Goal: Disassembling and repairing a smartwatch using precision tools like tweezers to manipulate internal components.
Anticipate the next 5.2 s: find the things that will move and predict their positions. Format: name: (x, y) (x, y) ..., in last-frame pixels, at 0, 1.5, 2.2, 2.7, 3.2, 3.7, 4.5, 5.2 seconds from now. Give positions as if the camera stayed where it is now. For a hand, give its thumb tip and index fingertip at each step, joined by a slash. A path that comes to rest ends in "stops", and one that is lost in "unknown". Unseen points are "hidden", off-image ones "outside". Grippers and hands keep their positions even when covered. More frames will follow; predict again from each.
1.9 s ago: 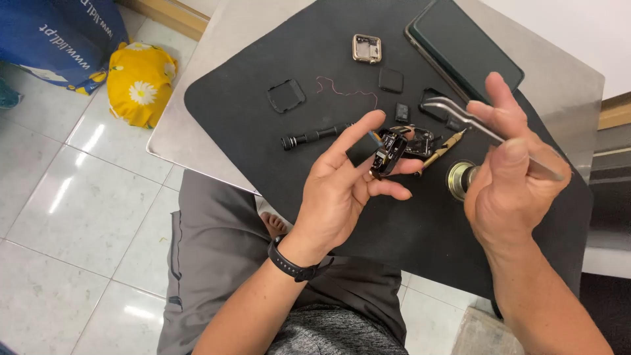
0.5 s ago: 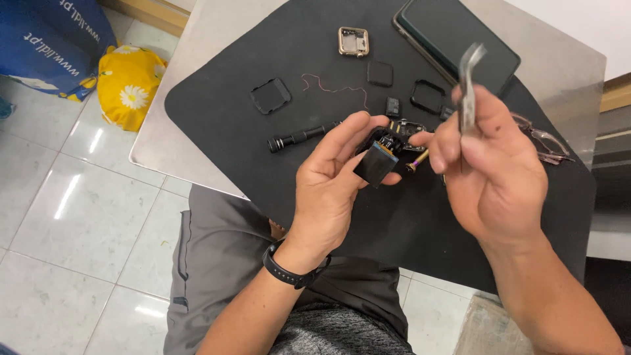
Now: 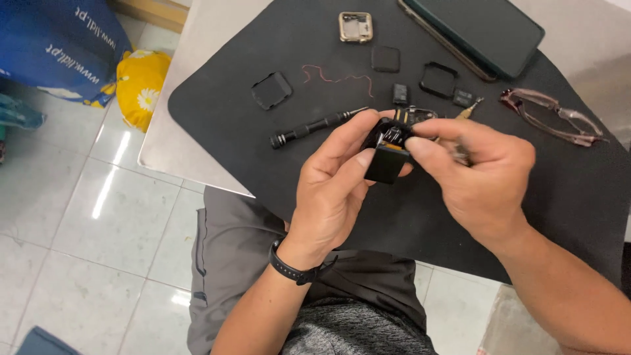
opened black smartwatch with attached screen: (389, 148) (399, 146) (364, 169) (328, 189) (331, 183) (325, 183) stops
curved metal tweezers: (459, 154) (473, 108) (497, 92) (385, 178) (384, 181) (377, 193) (368, 191) (370, 188)
left hand: (367, 155)/(375, 115) (410, 159)/(382, 126) (370, 177)/(357, 151) (337, 192)/(318, 180) (337, 188)/(320, 171) (321, 194)/(321, 167) (320, 192)/(318, 169) (322, 186)/(318, 169)
right hand: (415, 137)/(420, 127) (433, 129)/(428, 119) (486, 97)/(477, 110) (376, 185)/(374, 176) (382, 177)/(377, 176) (372, 185)/(369, 184) (371, 181)/(364, 183) (371, 177)/(367, 180)

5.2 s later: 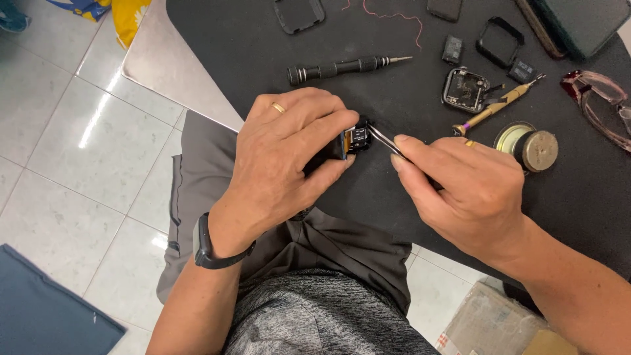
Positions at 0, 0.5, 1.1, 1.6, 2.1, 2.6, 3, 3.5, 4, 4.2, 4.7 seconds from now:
curved metal tweezers: (402, 156) (402, 156) (406, 155) (413, 159) (412, 158) (412, 159) (415, 163) (411, 163) (401, 165) (408, 168) (415, 166)
right hand: (406, 143)/(401, 145) (407, 147)/(402, 147) (408, 145)/(403, 147) (413, 160)/(417, 150) (411, 151)/(416, 153) (412, 150)/(417, 154) (412, 154)/(417, 156) (412, 154)/(414, 158) (405, 162)/(404, 159) (412, 157)/(406, 159) (416, 159)/(407, 161)

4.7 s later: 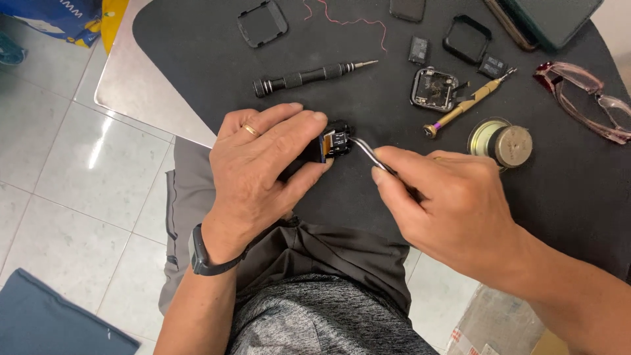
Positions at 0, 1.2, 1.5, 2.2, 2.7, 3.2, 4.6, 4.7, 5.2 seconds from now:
opened black smartwatch with attached screen: (333, 142) (333, 136) (334, 134) (333, 135) (335, 136) (338, 143) (389, 132) (391, 132) (394, 136)
curved metal tweezers: (385, 168) (384, 168) (390, 156) (393, 150) (394, 158) (398, 145) (471, 103) stops
left hand: (326, 149)/(320, 123) (333, 146)/(319, 117) (333, 144)/(316, 113) (329, 146)/(316, 113) (329, 155)/(317, 117) (340, 161)/(323, 114) (393, 155)/(363, 109) (397, 155)/(366, 114) (402, 155)/(368, 114)
right hand: (386, 160)/(377, 163) (386, 157)/(374, 156) (388, 153)/(380, 150) (394, 151)/(387, 143) (388, 157)/(386, 147) (396, 147)/(391, 131) (428, 118)/(433, 161) (428, 117)/(458, 174) (431, 116)/(458, 177)

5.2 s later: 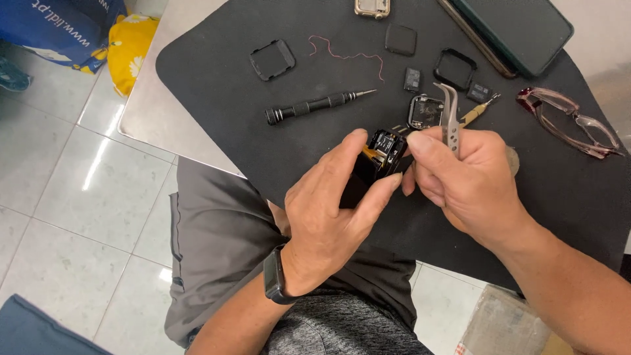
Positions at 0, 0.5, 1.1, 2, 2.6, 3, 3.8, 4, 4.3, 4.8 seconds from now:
opened black smartwatch with attached screen: (383, 155) (382, 152) (383, 156) (387, 157) (381, 160) (362, 143) (373, 158) stops
curved metal tweezers: (451, 122) (452, 135) (446, 132) (465, 161) (428, 132) (413, 129) (412, 134) (412, 133) (421, 135) (421, 149)
left hand: (390, 171)/(358, 136) (376, 163)/(363, 137) (386, 167)/(363, 144) (390, 174)/(364, 150) (365, 174)/(358, 129) (346, 153)/(346, 113) (355, 154)/(363, 141) (355, 165)/(361, 150) (354, 172)/(358, 155) (349, 175)/(356, 158)
right hand: (415, 136)/(442, 191) (412, 148)/(404, 146) (410, 147)/(395, 149) (420, 152)/(422, 156) (403, 147)/(392, 144) (393, 141)/(385, 154) (396, 148)/(386, 157) (396, 147)/(386, 156) (397, 149)/(389, 149) (399, 167)/(391, 157)

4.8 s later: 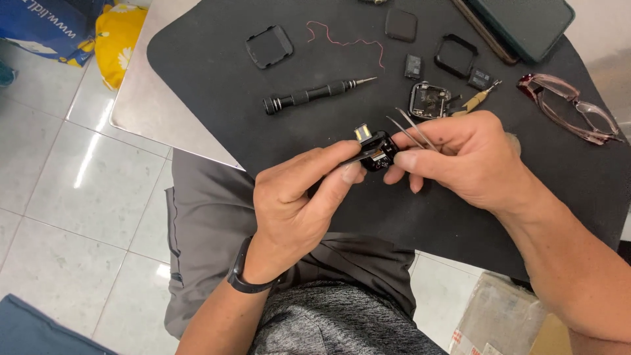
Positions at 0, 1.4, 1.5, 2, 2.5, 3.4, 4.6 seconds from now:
curved metal tweezers: (422, 139) (424, 138) (425, 134) (416, 137) (431, 114) (437, 132) (423, 152)
left hand: (352, 166)/(359, 148) (368, 164)/(348, 129) (380, 170)/(349, 124) (400, 170)/(366, 109) (396, 171)/(378, 120) (390, 161)/(371, 123) (384, 154)/(374, 122)
right hand: (401, 158)/(392, 148) (400, 153)/(396, 142) (399, 152)/(395, 140) (387, 157)/(406, 174) (412, 128)/(417, 164) (440, 102)/(401, 134) (429, 139)/(441, 170)

